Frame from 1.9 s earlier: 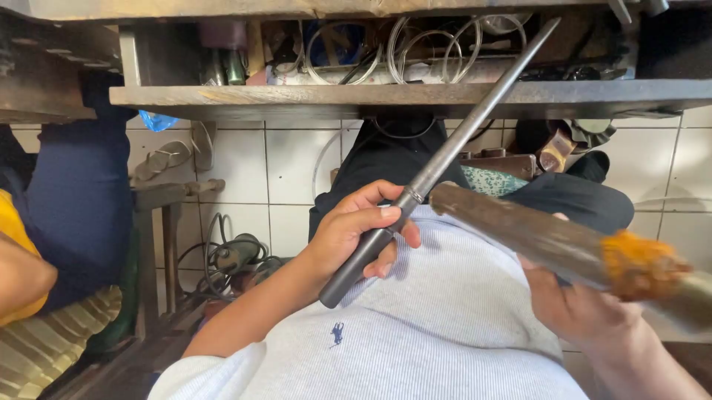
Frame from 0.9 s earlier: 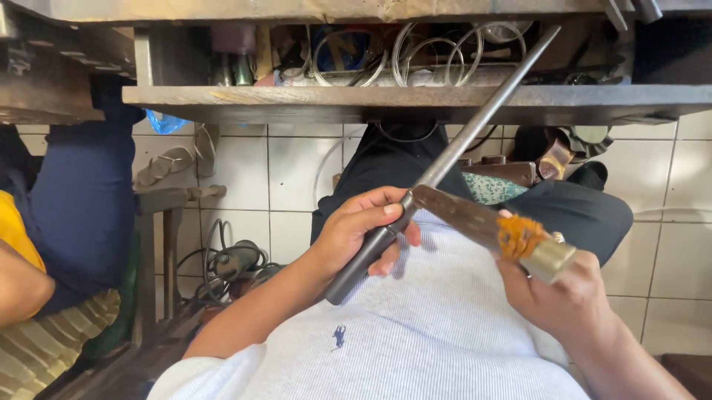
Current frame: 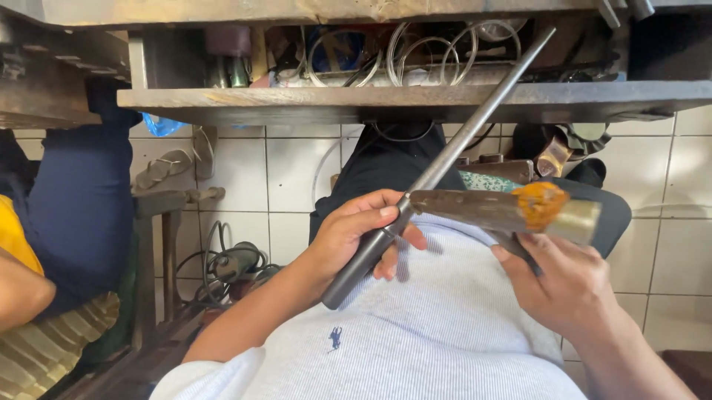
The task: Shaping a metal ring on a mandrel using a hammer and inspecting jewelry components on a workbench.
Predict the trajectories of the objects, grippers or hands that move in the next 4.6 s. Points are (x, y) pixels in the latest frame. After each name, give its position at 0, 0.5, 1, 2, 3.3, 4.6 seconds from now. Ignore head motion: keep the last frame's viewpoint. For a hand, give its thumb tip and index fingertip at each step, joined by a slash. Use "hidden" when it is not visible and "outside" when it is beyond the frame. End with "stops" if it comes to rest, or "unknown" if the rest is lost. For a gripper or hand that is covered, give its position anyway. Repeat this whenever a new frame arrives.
tapered steel ring mandrel: (438, 169) (436, 167) (436, 166) (426, 171) (434, 168) (434, 214)
hammer with orange patch: (521, 214) (593, 269) (582, 235) outside outside outside
silver ring band: (407, 202) (410, 197) (411, 194) (406, 193) (413, 192) (695, 74)
left hand: (394, 211)/(414, 212) (396, 213)/(407, 206) (393, 202)/(427, 204) (392, 217)/(406, 195) (400, 223)/(407, 199) (364, 271)/(382, 231)
right hand: (502, 253)/(520, 242) (518, 244)/(521, 229) (524, 250)/(538, 221) outside (424, 213)/(418, 173) (687, 103)/outside

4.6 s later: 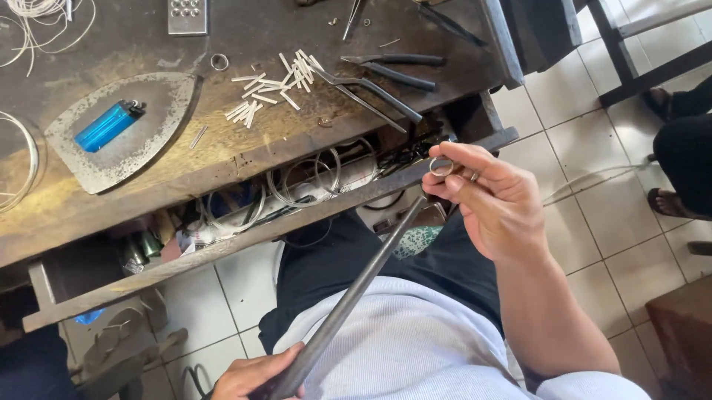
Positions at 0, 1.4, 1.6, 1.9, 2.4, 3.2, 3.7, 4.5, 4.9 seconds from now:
tapered steel ring mandrel: (343, 309) (348, 283) (302, 301) (302, 286) (295, 275) (299, 281) (297, 286) (299, 276) (297, 275)
hammer with orange patch: (502, 40) (502, 40) (502, 40) (518, 132) (538, 244) (380, 296) (488, 304) (453, 303) (395, 297)
silver ring band: (442, 167) (328, 313) (293, 325) (289, 316) (284, 312) (287, 319) (290, 316) (289, 313) (284, 313)
left hand: (295, 394)/(303, 345) (319, 347)/(326, 295) (290, 354)/(297, 319) (285, 343)/(290, 311) (276, 342)/(290, 303) (283, 342)/(288, 321) (288, 350)/(292, 310) (281, 341)/(297, 307) (280, 339)/(287, 316)
right hand: (448, 184)/(443, 151) (393, 262)/(376, 245) (500, 33)/(504, 32) unknown

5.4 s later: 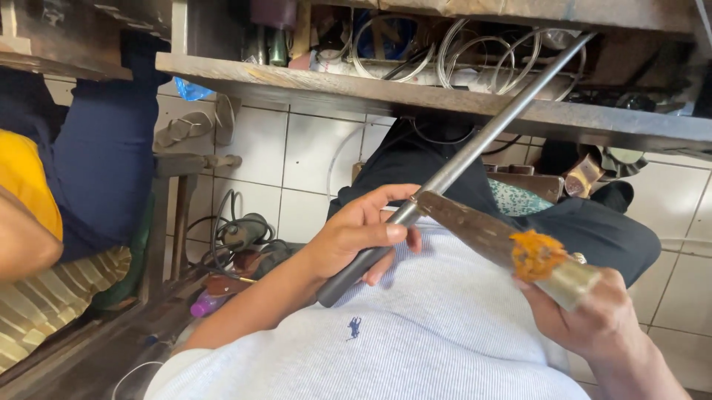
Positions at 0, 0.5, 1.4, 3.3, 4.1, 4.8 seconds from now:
tapered steel ring mandrel: (453, 170) (446, 174) (443, 177) (377, 80) (437, 2) (427, 10)
hammer with orange patch: (523, 252) (521, 252) (577, 191) hidden hidden hidden
silver ring band: (415, 203) (411, 205) (416, 205) (315, 160) (363, 106) (344, 114)
left hand: (402, 229)/(425, 202) (396, 217)/(408, 209) (398, 223)/(408, 202) (301, 201)/(319, 136) (337, 116)/(311, 43) (324, 145)/(299, 62)
right hand: (527, 279)/(540, 279) (526, 279)/(546, 277) (547, 270)/(577, 234) outside (390, 137)/(399, 81) (360, 145)/(382, 68)

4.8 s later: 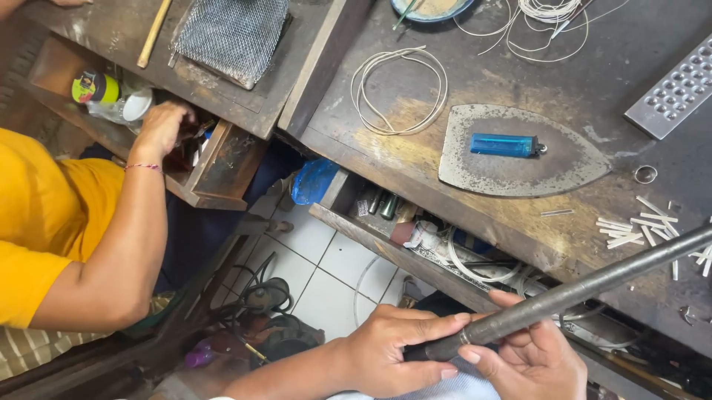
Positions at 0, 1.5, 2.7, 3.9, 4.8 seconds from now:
tapered steel ring mandrel: (556, 300) (337, 101) (334, 107) stops
silver ring band: (465, 337) (559, 255) (539, 208) (515, 205) (502, 181)
silver ring band: (645, 174) (645, 174) (645, 174) (645, 174) (559, 214)
left hand: (452, 370)/(461, 316) (314, 178)/(311, 143) (527, 210)/(532, 207) (509, 206)/(532, 190) (493, 167)/(523, 186)
right hand: (461, 351)/(494, 294) (568, 276)/(571, 240) (550, 221)/(546, 206) (679, 183)/(686, 156) (580, 214)/(560, 197)

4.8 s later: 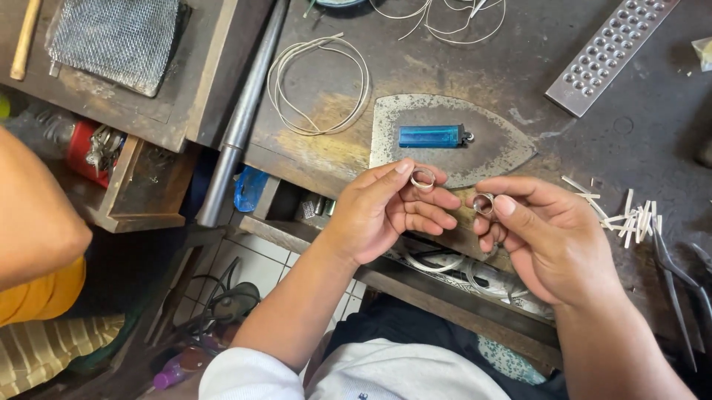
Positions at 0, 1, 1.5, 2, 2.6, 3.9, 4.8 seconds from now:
silver ring band: (422, 178) (436, 190) (435, 190) (433, 191) (432, 191) hidden (519, 168)
silver ring band: (484, 203) (488, 198) (493, 196) (509, 186) (514, 182) (601, 159) (601, 159)
left hand: (410, 165)/(444, 180) (427, 188)/(443, 180) (427, 188)/(442, 180) (425, 185)/(440, 182) (423, 184)/(441, 181) (526, 174)/(510, 187) (506, 165)/(527, 161)
right hand: (499, 205)/(481, 188) (503, 197)/(484, 185) (512, 195)/(485, 182) (527, 181)/(501, 178) (533, 181)/(515, 172) (552, 197)/(559, 171) (541, 177)/(536, 168)

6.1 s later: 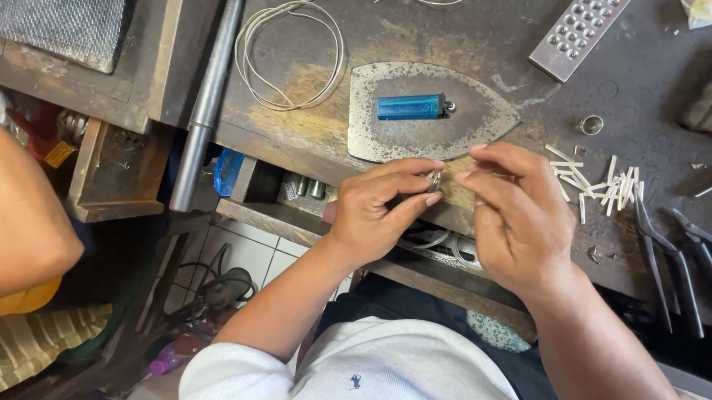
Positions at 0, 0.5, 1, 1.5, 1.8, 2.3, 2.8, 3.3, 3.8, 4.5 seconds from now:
silver ring band: (434, 180) (440, 184) (442, 200) (446, 186) (440, 184) (439, 182) (440, 186) (440, 184) stops
silver ring band: (591, 124) (591, 124) (591, 124) (592, 122) (501, 171) (455, 186) stops
left hand: (437, 195)/(431, 187) (437, 194)/(441, 181) (442, 212)/(438, 197) (443, 201)/(442, 186) (441, 199)/(439, 184) (445, 199)/(440, 188) (449, 200)/(443, 195) (445, 195)/(444, 190) stops
right hand: (496, 186)/(464, 177) (459, 184)/(451, 173) (455, 191)/(452, 188) (613, 122)/(612, 108) (511, 166)/(499, 153) (454, 185)/(451, 168) (453, 186)/(449, 172) (455, 186)/(450, 172) stops

